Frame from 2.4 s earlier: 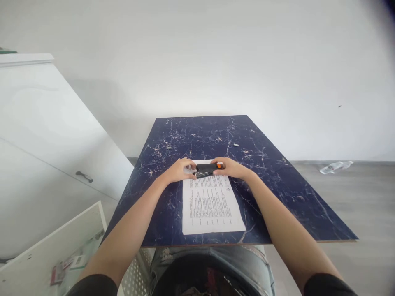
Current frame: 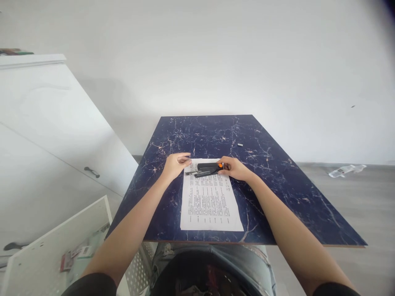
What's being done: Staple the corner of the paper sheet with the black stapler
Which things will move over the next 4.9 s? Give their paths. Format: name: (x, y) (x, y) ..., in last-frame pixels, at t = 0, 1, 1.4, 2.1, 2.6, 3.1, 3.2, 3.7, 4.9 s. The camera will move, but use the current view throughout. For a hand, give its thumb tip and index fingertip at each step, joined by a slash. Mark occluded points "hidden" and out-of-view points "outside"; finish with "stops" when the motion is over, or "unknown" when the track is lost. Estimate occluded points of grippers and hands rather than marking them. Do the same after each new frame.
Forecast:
black stapler: (209, 169) (210, 169) (209, 169) (210, 168) (211, 169) (213, 166) (213, 166) (212, 167) (271, 166)
printed paper sheets: (209, 197) (209, 197) (209, 197) (209, 197) (216, 199) (211, 195) (211, 195) (213, 194) (275, 191)
left hand: (192, 163)/(191, 157) (195, 177)/(197, 172) (186, 177)/(193, 170) (196, 170)/(200, 166) (199, 172)/(203, 168) (199, 178)/(201, 168) (199, 178)/(201, 167) (200, 178)/(201, 168) (226, 213)/(212, 213)
right hand: (218, 173)/(217, 167) (219, 173)/(217, 168) (219, 173)/(217, 168) (219, 173)/(218, 167) (219, 173)/(218, 167) (220, 171)/(221, 165) (218, 171)/(218, 163) (216, 170)/(214, 165) (296, 166)/(308, 179)

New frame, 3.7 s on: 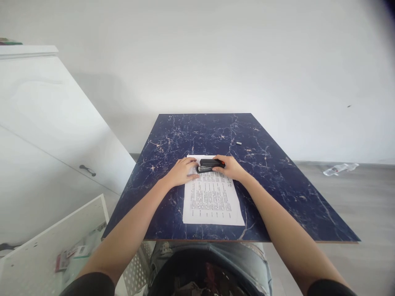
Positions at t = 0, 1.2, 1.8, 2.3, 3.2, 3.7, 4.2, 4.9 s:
black stapler: (210, 165) (270, 164) (270, 164) (270, 164) (241, 166) (178, 164) (171, 164) (171, 164)
printed paper sheets: (212, 192) (274, 189) (274, 189) (274, 189) (243, 191) (180, 187) stops
silver staple strip: (238, 143) (238, 143) (238, 143) (238, 143) (238, 143) (238, 143) (236, 143) (170, 144)
left hand: (198, 176)/(200, 166) (224, 211)/(211, 212) (235, 254)/(222, 244) (236, 255)/(221, 244) (235, 248)/(219, 238) (230, 234)/(216, 228) stops
right hand: (214, 169)/(213, 164) (294, 165)/(306, 177) (200, 198)/(206, 203) (200, 198)/(205, 203) (243, 173)/(247, 158) (183, 175)/(187, 155) (240, 144)/(236, 144) (171, 146)/(170, 144)

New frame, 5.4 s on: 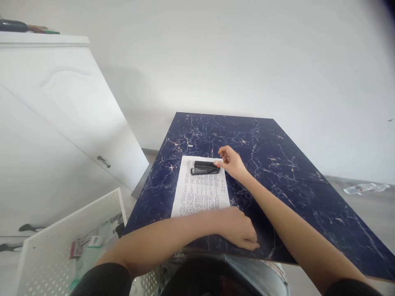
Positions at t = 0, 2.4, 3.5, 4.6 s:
black stapler: (206, 169) (206, 169) (249, 167) (242, 167)
printed paper sheets: (201, 190) (188, 190) (241, 194) (238, 194)
left hand: (257, 249)/(244, 243) (263, 287)/(251, 275) (216, 156)/(218, 162) (224, 165)/(223, 159)
right hand: (215, 160)/(219, 155) (188, 203)/(176, 191) (254, 166)/(245, 165) (238, 170)/(239, 162)

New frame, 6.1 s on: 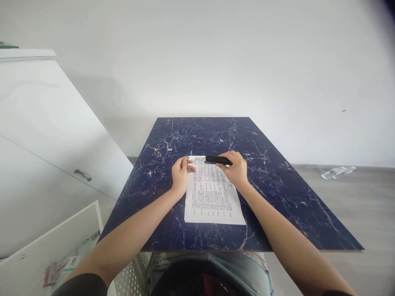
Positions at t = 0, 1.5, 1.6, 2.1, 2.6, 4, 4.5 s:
black stapler: (217, 160) (213, 166) stops
silver staple strip: (170, 150) (170, 150) (170, 150) (170, 150) (190, 158) (197, 166) hidden
left hand: (187, 158)/(190, 158) (190, 162)/(189, 162) (179, 158)/(180, 159) (169, 156)/(174, 152) (186, 159)/(190, 159) (195, 167)/(198, 168) (194, 168)/(198, 168)
right hand: (220, 162)/(219, 158) (248, 151)/(250, 149) (249, 151)/(251, 149) (245, 150)/(244, 148) (229, 155)/(226, 155) (223, 161)/(220, 162) (223, 161)/(220, 162)

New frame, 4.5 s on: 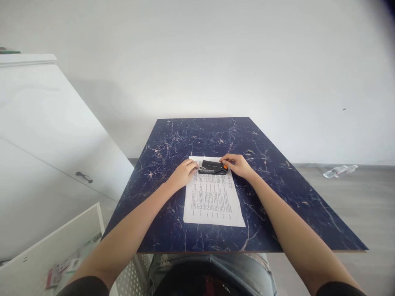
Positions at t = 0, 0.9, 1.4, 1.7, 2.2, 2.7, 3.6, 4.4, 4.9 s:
black stapler: (213, 168) (213, 167) (213, 167) (212, 166) (231, 154) (232, 156) (232, 160) (230, 162) (228, 162)
printed paper sheets: (212, 192) (212, 192) (212, 192) (214, 193) (205, 197) (202, 200) (202, 203) (206, 203) (207, 203)
right hand: (223, 161)/(221, 162) (221, 174)/(217, 161) (217, 174)/(214, 165) (212, 172)/(208, 161) (231, 156)/(229, 150) (233, 158)/(230, 151) (232, 163)/(228, 157) (228, 161)/(225, 157) (224, 150)/(223, 156)

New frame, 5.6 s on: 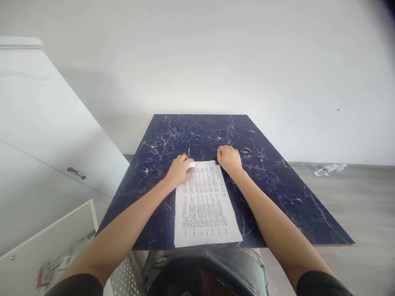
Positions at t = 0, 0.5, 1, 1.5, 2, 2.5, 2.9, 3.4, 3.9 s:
black stapler: (224, 158) (227, 158) (226, 158) (227, 159) (221, 153) (205, 165) stops
right hand: (220, 150)/(219, 155) (218, 153)/(217, 155) (218, 150)/(217, 154) (224, 163)/(220, 157) (219, 155)/(217, 145) (204, 168)/(200, 162) (205, 164)/(201, 159) (216, 153)/(215, 163) (217, 153)/(216, 162)

